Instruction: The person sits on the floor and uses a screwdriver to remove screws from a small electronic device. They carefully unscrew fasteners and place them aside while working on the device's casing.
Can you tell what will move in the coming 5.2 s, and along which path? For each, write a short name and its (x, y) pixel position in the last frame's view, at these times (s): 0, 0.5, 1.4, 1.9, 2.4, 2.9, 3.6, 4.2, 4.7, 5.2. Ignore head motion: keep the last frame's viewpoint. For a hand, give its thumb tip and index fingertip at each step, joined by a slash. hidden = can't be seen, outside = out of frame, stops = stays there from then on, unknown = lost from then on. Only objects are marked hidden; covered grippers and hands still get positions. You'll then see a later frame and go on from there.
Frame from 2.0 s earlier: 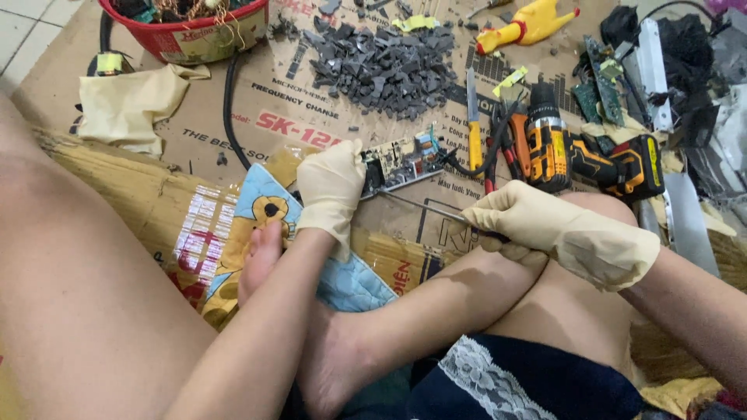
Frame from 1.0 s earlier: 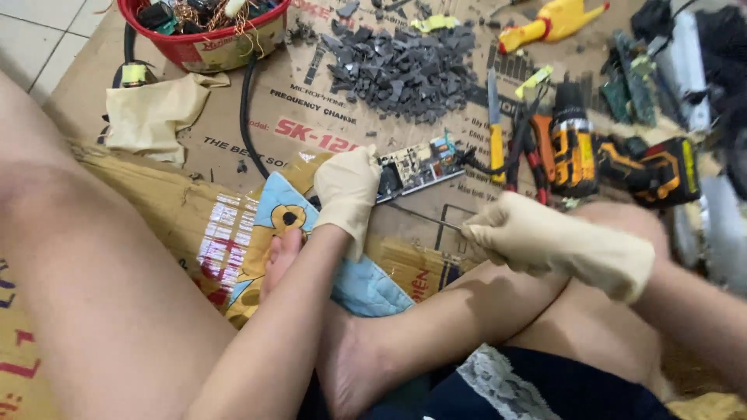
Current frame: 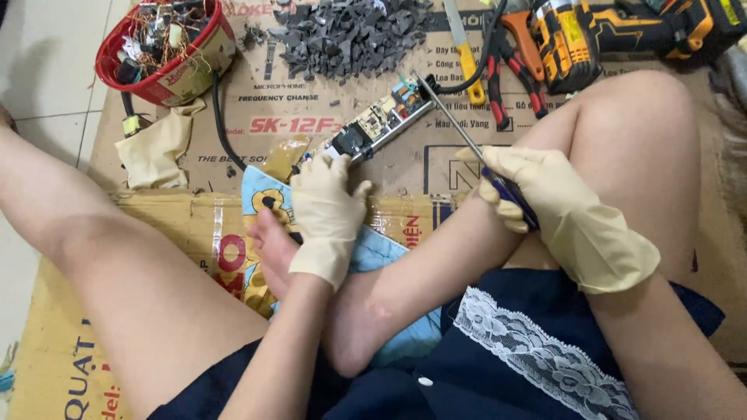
long screwdriver with dark blue handle: (479, 155) (467, 159) (462, 161) (460, 160) (459, 158) (460, 158) (457, 165) (457, 163) (453, 165) (451, 157)
circuit board in metal casing: (368, 128) (365, 134) (361, 135) (361, 134) (359, 132) (364, 133) (356, 148) (356, 148) (359, 144) (361, 135)
left hand: (367, 187)/(348, 164) (357, 152)/(354, 156) (354, 142)/(351, 144) (356, 146)/(355, 149) (366, 161)/(355, 157) (362, 146)/(363, 121) (369, 148)/(370, 119) (317, 81)/(304, 61) (383, 177)/(369, 163) (385, 170)/(373, 156)
right hand: (483, 148)/(470, 153) (472, 151)/(465, 156) (472, 154)/(460, 162) (468, 153)/(452, 159) (467, 153)/(458, 158) (469, 153)/(456, 162) (463, 158)/(452, 165) (465, 156)/(455, 167) (460, 160)/(451, 169) (461, 154)/(450, 163)

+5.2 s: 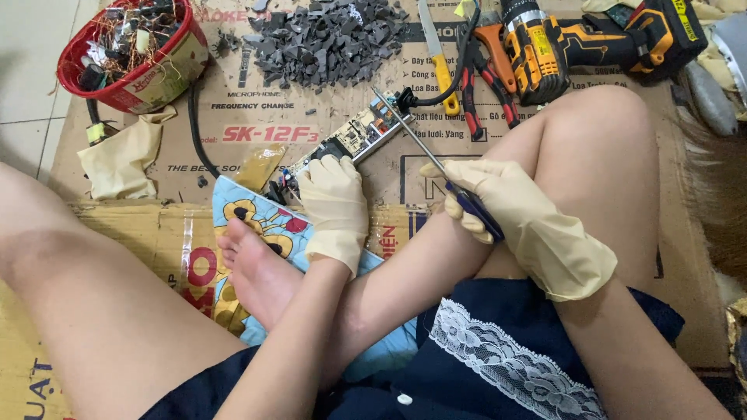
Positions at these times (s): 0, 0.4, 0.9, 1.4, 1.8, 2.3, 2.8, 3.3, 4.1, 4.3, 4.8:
long screwdriver with dark blue handle: (437, 162) (440, 167) (441, 167) (445, 165) (443, 165) (442, 169) (436, 167) (441, 160) (441, 168) (440, 164) (454, 144)
circuit board in metal casing: (347, 140) (349, 142) (352, 143) (354, 140) (354, 138) (354, 140) (352, 137) (354, 138) (349, 145) (350, 143) (323, 165)
left hand: (373, 175)/(359, 160) (374, 166)/(362, 151) (366, 159)/(356, 145) (360, 157)/(352, 143) (349, 154)/(349, 154) (352, 170)/(351, 159) (349, 166)/(347, 172) (356, 170)/(349, 169) (366, 158)/(381, 150) (376, 157)/(381, 156) (320, 34)/(289, 45)
right hand: (446, 158)/(436, 168) (448, 163)/(439, 170) (446, 162)/(438, 170) (455, 160)/(446, 169) (459, 165)/(448, 168) (459, 166)/(448, 169) (454, 166)/(443, 171) (451, 161)/(439, 170) (452, 160)/(438, 174) (451, 161)/(439, 170) (431, 151)/(424, 155)

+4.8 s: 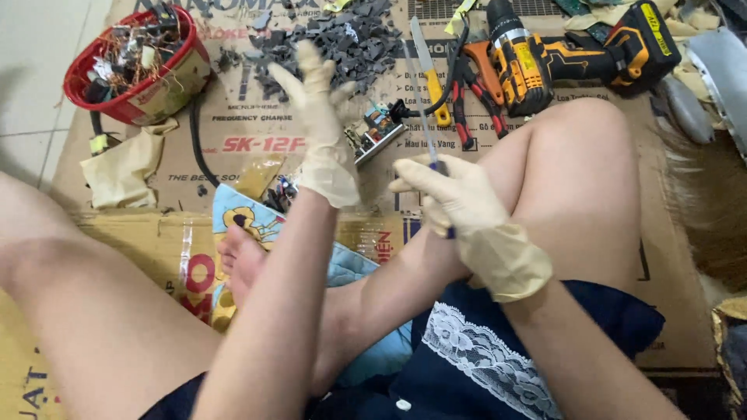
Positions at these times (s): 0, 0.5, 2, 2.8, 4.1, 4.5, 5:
long screwdriver with dark blue handle: (434, 157) (374, 147) (438, 125) (440, 118) (42, 188) outside outside
left hand: (300, 56)/(274, 64) (310, 77)/(334, 64) (380, 139)/(398, 147) (385, 148)/(401, 158) outside outside outside
right hand: (412, 165)/(406, 169) (360, 194)/(363, 200) (413, 130)/(400, 127) (420, 121)/(411, 112) (49, 208)/(60, 213) outside outside

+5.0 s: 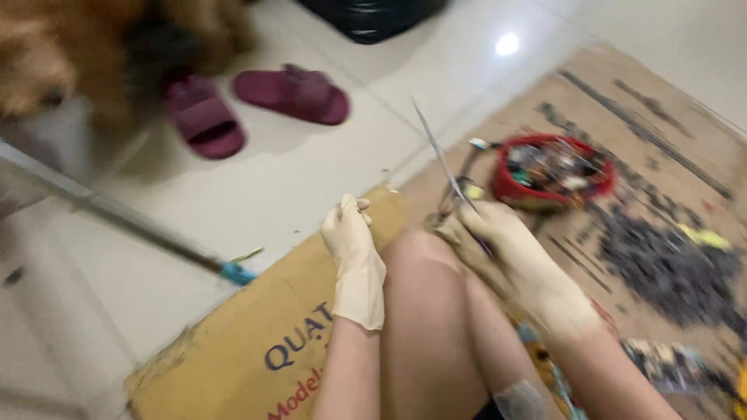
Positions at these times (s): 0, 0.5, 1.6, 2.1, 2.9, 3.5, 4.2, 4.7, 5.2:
long screwdriver with dark blue handle: (456, 189) outside hidden outside outside outside outside outside outside
circuit board in metal casing: (671, 367) (671, 367) (665, 376) (649, 370) (659, 377) (655, 371) (664, 378) stops
left hand: (344, 199)/(357, 202) (583, 297)/(566, 300) (604, 345)/(592, 336) (601, 347)/(586, 339) (608, 351)/(593, 341) (608, 349)/(595, 340) (607, 352)/(596, 346) stops
right hand: (463, 209)/(457, 226) outside outside outside outside outside outside outside outside

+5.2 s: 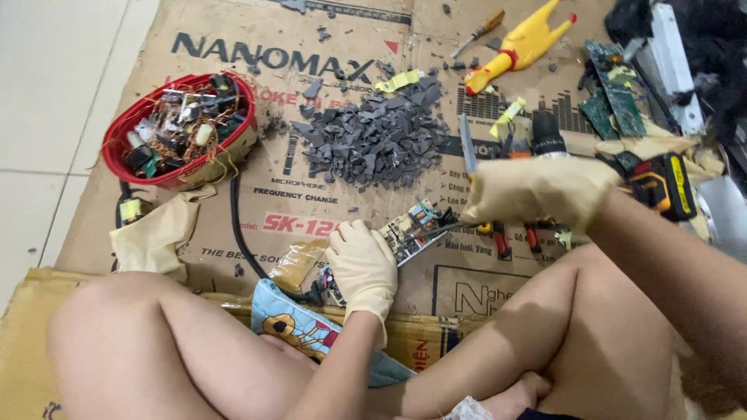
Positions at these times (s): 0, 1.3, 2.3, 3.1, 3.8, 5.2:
long screwdriver with dark blue handle: (469, 223) (479, 227) (446, 206) (477, 290) (455, 229) (474, 275)
right hand: (478, 208)/(477, 217) (490, 223)/(501, 235) (461, 190)/(485, 188) (482, 311)/(477, 294) (471, 221)/(484, 227) (476, 288)/(472, 280)

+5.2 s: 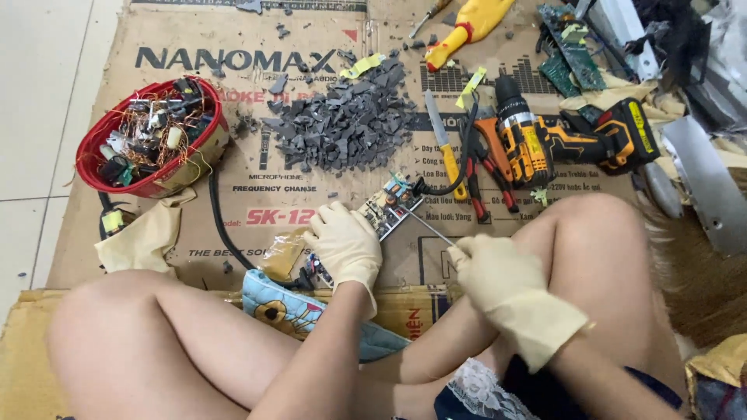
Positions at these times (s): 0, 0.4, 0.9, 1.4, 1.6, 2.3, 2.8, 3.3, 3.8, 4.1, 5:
long screwdriver with dark blue handle: (453, 245) (453, 230) (437, 242) (409, 232) (434, 217) (415, 223) (375, 233) (370, 239) stops
small copper ring coil: hidden hidden hidden (348, 158) (348, 158) (355, 161) (372, 243) (402, 270) (409, 273) (400, 278) (415, 281)
left hand: (356, 213)/(346, 215) (354, 212)/(346, 213) (349, 213)/(339, 213) (352, 218)/(340, 216) (353, 181)/(345, 170) (350, 161)/(342, 154) (373, 234)/(365, 224) (395, 252)/(390, 242) (403, 262)/(399, 252) (391, 252)/(389, 247) (408, 277)/(409, 263)
right hand: (455, 256)/(452, 250) (459, 232)/(456, 235) (432, 248)/(427, 247) (420, 240)/(415, 235) (444, 228)/(439, 222) (427, 239)/(423, 231) (401, 258)/(396, 232) (406, 268)/(410, 251) (401, 261)/(406, 252) (404, 261)/(404, 258) (427, 240)/(422, 246)

